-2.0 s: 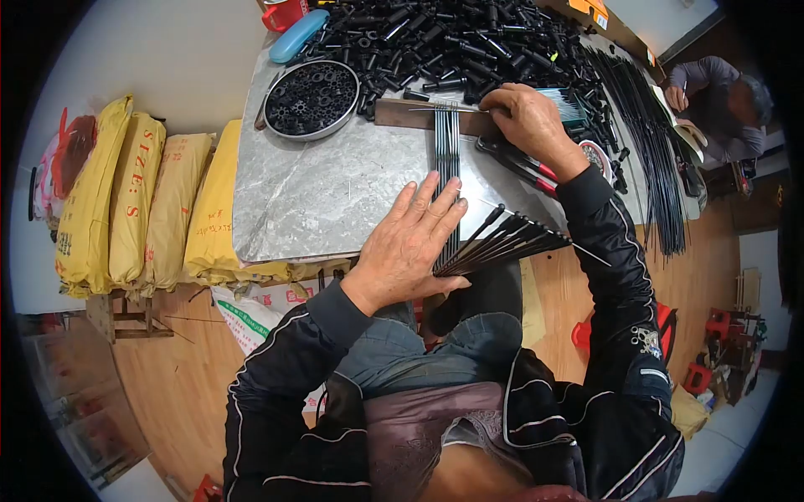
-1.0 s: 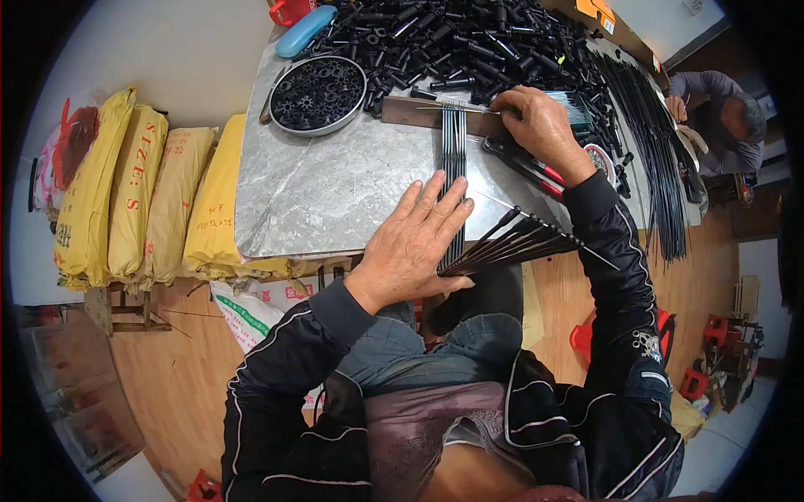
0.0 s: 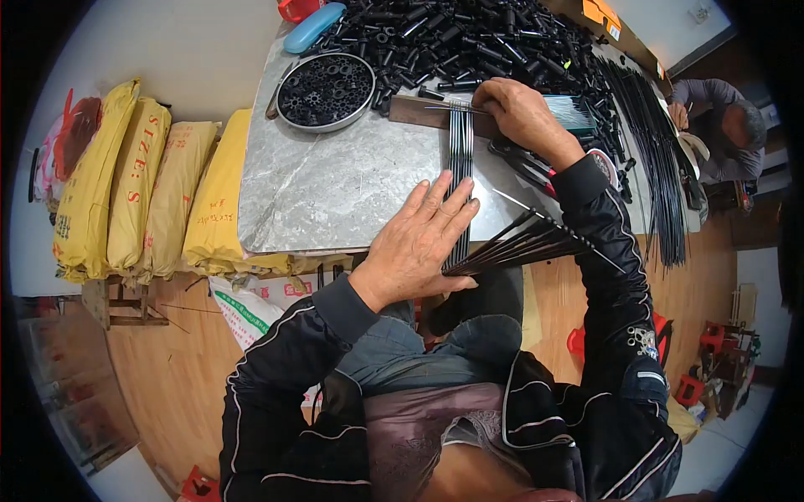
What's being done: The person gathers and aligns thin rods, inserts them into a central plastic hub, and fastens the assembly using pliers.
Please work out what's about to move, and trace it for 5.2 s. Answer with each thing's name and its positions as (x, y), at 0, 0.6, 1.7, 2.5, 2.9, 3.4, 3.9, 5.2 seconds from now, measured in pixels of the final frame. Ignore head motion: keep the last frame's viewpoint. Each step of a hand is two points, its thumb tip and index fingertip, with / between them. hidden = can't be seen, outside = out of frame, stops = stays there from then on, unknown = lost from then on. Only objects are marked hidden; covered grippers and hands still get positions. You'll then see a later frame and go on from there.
bundle of thin black rods threaded with wire: (462, 205) (463, 202) (455, 375) (453, 245) (448, 285) (501, 338) (479, 351) (488, 336)
right hand: (491, 103)/(482, 99) (464, 181)/(443, 158) (468, 367)/(461, 350) (430, 335)/(431, 328) (427, 367)/(425, 355) (651, 320)/(587, 260) (530, 293)/(527, 281) (491, 315)/(465, 309)

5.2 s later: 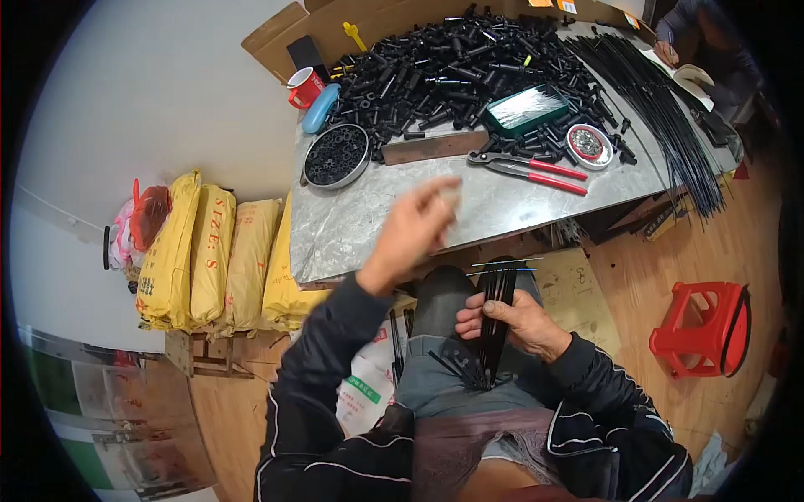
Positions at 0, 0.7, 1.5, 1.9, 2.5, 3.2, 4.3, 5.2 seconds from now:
bundle of thin black rods threaded with wire: (494, 324) (496, 302) (500, 302) (501, 307) (492, 317) (473, 333) (479, 328) (480, 331)
long black plastic hub: hidden hidden (438, 103) (436, 138) (431, 221) (422, 254) (427, 249) (437, 275)
short black plastic hub: hidden hidden hidden hidden (454, 236) (450, 274) (458, 270) (460, 262)
left hand: (458, 204)/(461, 183) (416, 75)/(422, 74) (452, 116)/(438, 111) (449, 122)/(442, 109) (454, 236)/(454, 218) (443, 256)/(446, 247) (453, 252)/(451, 242) (456, 279)/(456, 265)
right hand: (487, 301)/(469, 302) (489, 279)/(473, 284) (492, 280)/(476, 284) (491, 282)/(476, 287) (487, 291)/(475, 289) (464, 302)/(453, 301) (472, 296)/(459, 299) (470, 302)/(462, 291)

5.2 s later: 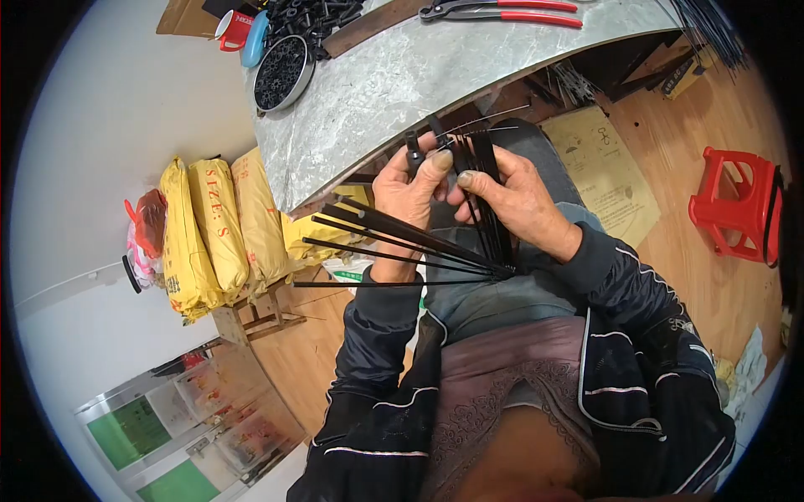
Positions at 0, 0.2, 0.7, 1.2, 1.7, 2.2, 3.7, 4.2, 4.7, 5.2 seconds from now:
bundle of thin black rods threaded with wire: (487, 211) (486, 210) (487, 211) (482, 223) (479, 226) (474, 223) (486, 219) stops
long black plastic hub: (415, 153) (408, 149) (401, 156) (396, 167) (389, 175) (368, 122) (426, 109) (421, 110) (423, 115) (421, 122)
short black plastic hub: (438, 129) (434, 129) (434, 129) (429, 141) (425, 146) (425, 143) (447, 144) hidden hidden hidden
left hand: (438, 151)/(437, 136) (444, 150)/(440, 135) (439, 153)/(436, 134) (429, 161)/(430, 143) (431, 163)/(432, 154) (332, 108)/(403, 112) (432, 104)/(427, 77) (417, 100)/(433, 84) (415, 110)/(435, 93) (404, 118)/(430, 100)
right hand: (464, 176)/(453, 165) (466, 176)/(458, 162) (460, 173)/(455, 177) (455, 178)/(461, 193) (441, 190)/(437, 169) (440, 188)/(431, 158) (449, 169)/(442, 154) (448, 168)/(443, 157) stops

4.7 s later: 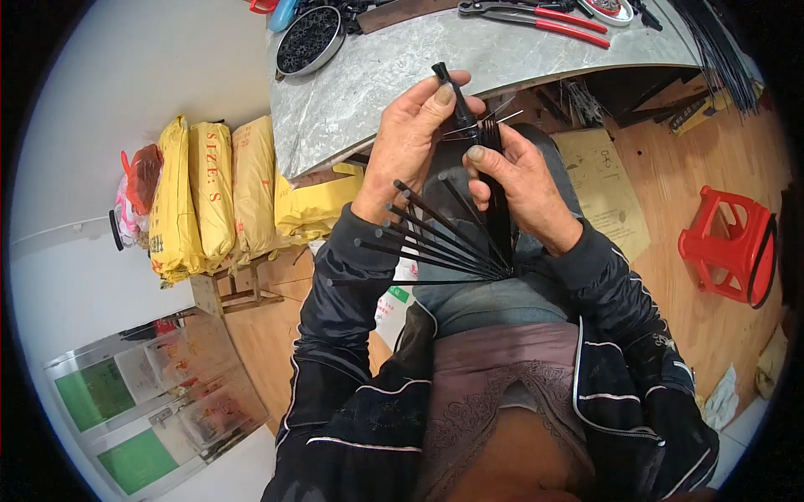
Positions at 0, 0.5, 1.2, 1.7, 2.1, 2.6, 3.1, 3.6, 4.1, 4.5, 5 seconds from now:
bundle of thin black rods threaded with wire: (496, 207) (497, 209) (491, 210) (502, 213) (497, 217) (495, 216) (497, 220) (497, 224) (502, 215) (494, 211) (501, 216)
long black plastic hub: (455, 97) (453, 102) (445, 102) (459, 101) (451, 104) (450, 103) (454, 104) (457, 121) (474, 103) (466, 95) (468, 97)
left hand: (451, 89)/(468, 79) (439, 94)/(463, 85) (471, 145)/(459, 121) (478, 153)/(472, 117) (462, 148)/(464, 116) (462, 143)/(463, 114) (465, 147)/(465, 118) (473, 167)/(471, 125) (426, 134)/(428, 103) (484, 133)/(468, 120) (483, 144)/(469, 122)
right hand: (472, 150)/(466, 144) (475, 151)/(463, 147) (472, 166)/(477, 164) (481, 168)/(483, 175) (472, 168)/(482, 175) (468, 169)/(494, 180) (476, 165)/(488, 180) (493, 177)/(459, 158) (497, 160)/(470, 141) (479, 155)/(468, 131) (492, 164)/(505, 160)

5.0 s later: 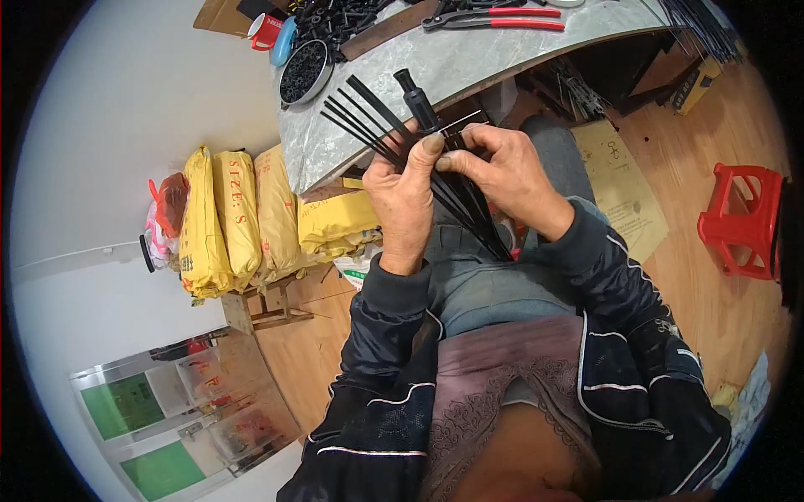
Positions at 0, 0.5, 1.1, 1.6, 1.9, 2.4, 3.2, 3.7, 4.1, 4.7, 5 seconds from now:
bundle of thin black rods threaded with wire: (464, 201) (465, 206) (451, 204) stops
long black plastic hub: (417, 102) (415, 109) (395, 106) (384, 112) (385, 111) (402, 112) (396, 106) (401, 111) (406, 101) (411, 109) (401, 109)
left hand: (431, 138)/(422, 123) (430, 149)/(419, 128) (406, 140)/(401, 124) (397, 146)/(395, 129) (397, 147)/(394, 130) (404, 147)/(406, 130) (407, 133)/(409, 119) (406, 142)/(418, 123) (404, 126)/(436, 116) (405, 135)/(437, 124) (393, 133)/(436, 124)
right hand: (449, 156)/(464, 152) (438, 160)/(455, 170) (428, 157)/(455, 163) (420, 161)/(442, 161) (421, 162)/(448, 165) (428, 161)/(461, 165) (423, 155)/(443, 156) (429, 165)/(453, 166) (427, 163)/(456, 154) (433, 160)/(455, 166) (428, 156)/(439, 133)

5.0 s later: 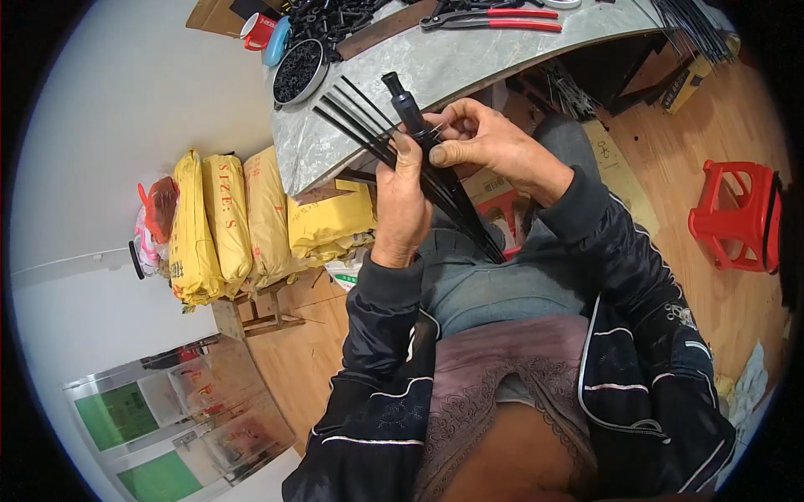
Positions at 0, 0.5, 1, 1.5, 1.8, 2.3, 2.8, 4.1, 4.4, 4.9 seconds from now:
bundle of thin black rods threaded with wire: (452, 201) (442, 194) (444, 193) (442, 190) (441, 189) (437, 188) (420, 194) (439, 203) (426, 205) (421, 205)
long black plastic hub: (406, 105) (391, 103) (395, 102) (392, 100) (399, 102) (393, 107) (368, 111) (398, 110) (388, 114) (386, 115)
red-handled pliers: (489, 20) (489, 20) (489, 20) (489, 20) (489, 20) (483, 25) (488, 109) (529, 199) (513, 194) (511, 194)
left hand: (398, 129)/(439, 121) (387, 125)/(425, 118) (396, 125)/(430, 119) (395, 124)/(429, 121) (397, 126)/(432, 121) (396, 131)/(432, 134) (379, 128)/(409, 132) (393, 132)/(437, 142) (389, 133)/(430, 146) (384, 139)/(434, 150)
right hand: (431, 154)/(441, 131) (434, 133)/(431, 121) (447, 106)/(454, 109) (444, 120)/(444, 136) (456, 96)/(465, 112) (475, 38)/(488, 22) (513, 126)/(518, 106) (542, 223)/(535, 202) (530, 227)/(529, 220) (533, 222)/(539, 222)

